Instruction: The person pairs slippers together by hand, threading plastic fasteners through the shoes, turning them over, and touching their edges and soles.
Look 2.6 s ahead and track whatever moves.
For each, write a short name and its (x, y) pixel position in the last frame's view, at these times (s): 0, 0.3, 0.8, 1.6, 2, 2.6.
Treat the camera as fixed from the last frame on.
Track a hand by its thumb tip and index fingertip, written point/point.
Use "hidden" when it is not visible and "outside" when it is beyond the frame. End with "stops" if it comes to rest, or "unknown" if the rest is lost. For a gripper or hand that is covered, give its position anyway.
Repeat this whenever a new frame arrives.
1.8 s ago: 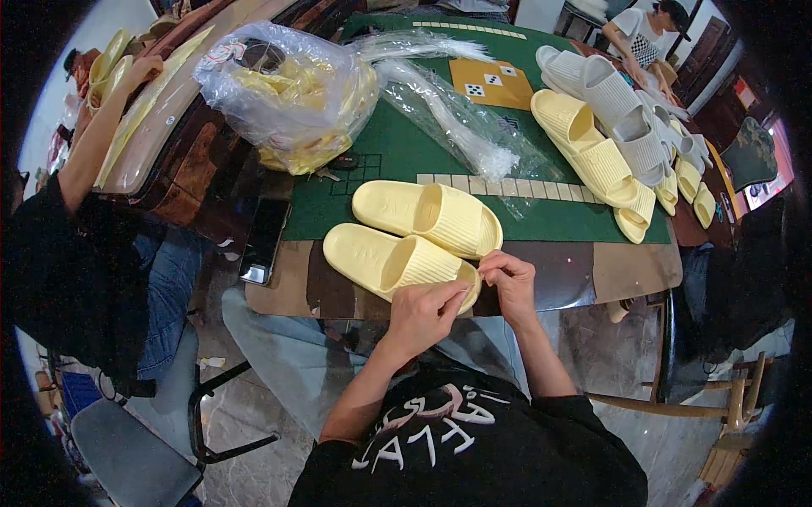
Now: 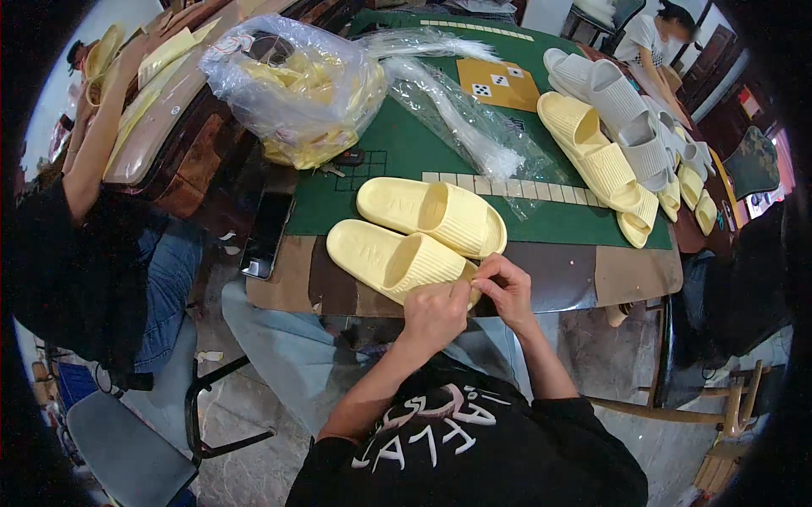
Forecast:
pale yellow slipper: (431, 214) (431, 214) (431, 214) (436, 215) (435, 227) (393, 241)
pale yellow slipper: (401, 262) (401, 262) (401, 262) (408, 269) (419, 293) (430, 291)
left hand: (463, 293)/(459, 299) (463, 292)/(458, 299) (466, 290)/(459, 296) (413, 242)/(427, 220) (426, 262)/(431, 248) (409, 267)/(411, 254)
right hand: (471, 282)/(477, 281) (470, 285)/(477, 283) (470, 285)/(476, 283) (533, 249)/(513, 247) stops

